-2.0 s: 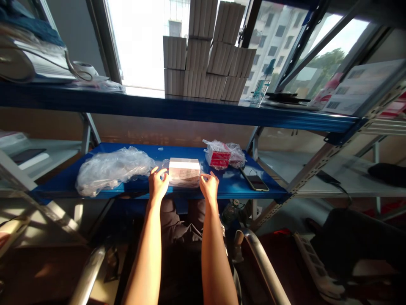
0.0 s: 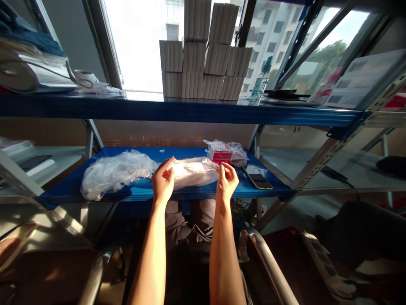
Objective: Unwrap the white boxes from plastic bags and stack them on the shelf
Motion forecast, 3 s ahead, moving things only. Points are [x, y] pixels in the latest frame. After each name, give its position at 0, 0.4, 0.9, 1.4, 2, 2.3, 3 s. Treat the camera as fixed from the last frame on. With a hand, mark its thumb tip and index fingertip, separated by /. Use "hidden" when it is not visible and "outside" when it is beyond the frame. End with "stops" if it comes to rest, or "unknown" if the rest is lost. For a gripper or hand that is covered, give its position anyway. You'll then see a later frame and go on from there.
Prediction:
bundle of white boxes: [190, 173] [187, 175] [186, 178] [186, 184] [189, 185] [189, 184] [186, 186]
clear plastic bag: [193, 172] [188, 174] [186, 176] [187, 185] [189, 187] [189, 185] [186, 184]
left hand: [172, 167]/[174, 158] [175, 169]/[169, 158] [164, 161]/[168, 166] [197, 184]/[198, 182] [190, 169]/[191, 179] [188, 171]/[188, 163] [183, 172]/[184, 171]
right hand: [222, 166]/[220, 164] [204, 166]/[207, 170] [208, 161]/[205, 163] [187, 179]/[184, 181] [191, 169]/[194, 173] [187, 178]/[189, 169] [188, 175]/[186, 172]

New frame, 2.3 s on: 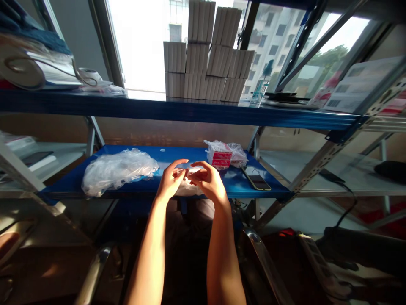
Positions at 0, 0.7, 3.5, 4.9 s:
bundle of white boxes: [189, 182] [186, 184] [206, 154] [206, 154]
clear plastic bag: [189, 183] [186, 182] [206, 151] [206, 151]
left hand: [189, 170]/[189, 162] [183, 171]/[185, 170] unknown
right hand: [188, 176]/[190, 168] [189, 174]/[187, 170] [165, 167]/[163, 164] [194, 170]/[195, 157]

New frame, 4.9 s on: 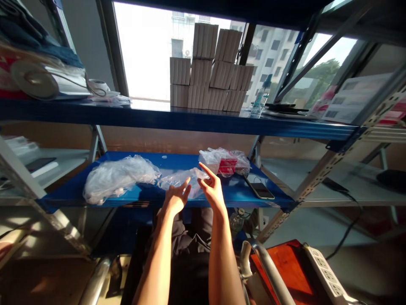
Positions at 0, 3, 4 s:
clear plastic bag: [181, 180] [188, 186] [189, 186]
left hand: [190, 188]/[190, 182] [181, 188]/[179, 190] [175, 190]/[176, 181]
right hand: [198, 178]/[198, 164] [193, 184]/[186, 180] [197, 182]/[190, 180]

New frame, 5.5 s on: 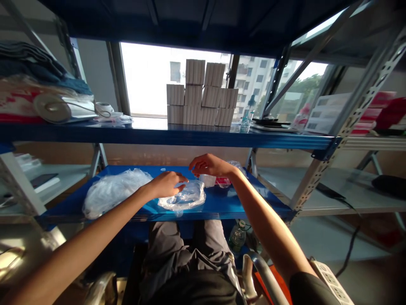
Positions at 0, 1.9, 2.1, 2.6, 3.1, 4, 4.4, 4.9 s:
bundle of white boxes with blue print: [175, 95] [175, 95] [176, 95] [172, 93] [166, 93] [182, 188] [184, 191] [183, 182]
left hand: [183, 186]/[189, 183] [171, 110]/[169, 97] [169, 107]/[168, 97] [158, 94]/[161, 98] unknown
right hand: [194, 174]/[190, 172] [174, 102]/[166, 80] [176, 100]/[164, 81] [178, 104]/[160, 81] [184, 113]/[178, 73] [194, 198]/[203, 167] [195, 200]/[199, 177] [199, 184]/[199, 176]

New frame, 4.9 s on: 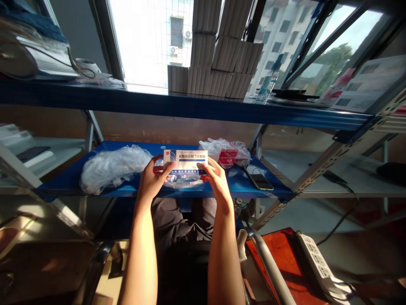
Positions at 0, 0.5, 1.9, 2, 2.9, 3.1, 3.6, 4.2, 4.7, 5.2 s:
bundle of white boxes with blue print: [185, 161] [184, 163] [185, 174] [185, 174] [182, 184] [186, 187] [187, 190] [184, 188] [185, 186] [183, 181]
left hand: [174, 164]/[165, 155] [180, 167]/[170, 157] [166, 161]/[161, 155] [165, 169]/[159, 162] [194, 177]/[196, 179] [184, 168]/[188, 177] [185, 163]/[187, 171] [185, 176]/[185, 176] [180, 162]/[178, 165] [164, 168]/[165, 171]

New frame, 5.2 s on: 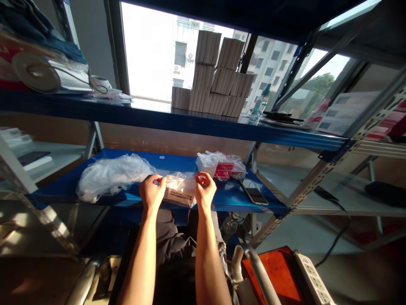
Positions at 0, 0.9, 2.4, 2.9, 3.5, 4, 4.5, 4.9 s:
clear plastic bag: [180, 187] [180, 186] [206, 152] [212, 155] stops
bundle of white boxes with blue print: [180, 191] [180, 189] [206, 156] [213, 158] stops
left hand: [162, 177]/[163, 181] [172, 198]/[168, 185] [207, 158]/[198, 148] unknown
right hand: [196, 177]/[196, 175] [188, 197]/[191, 184] unknown

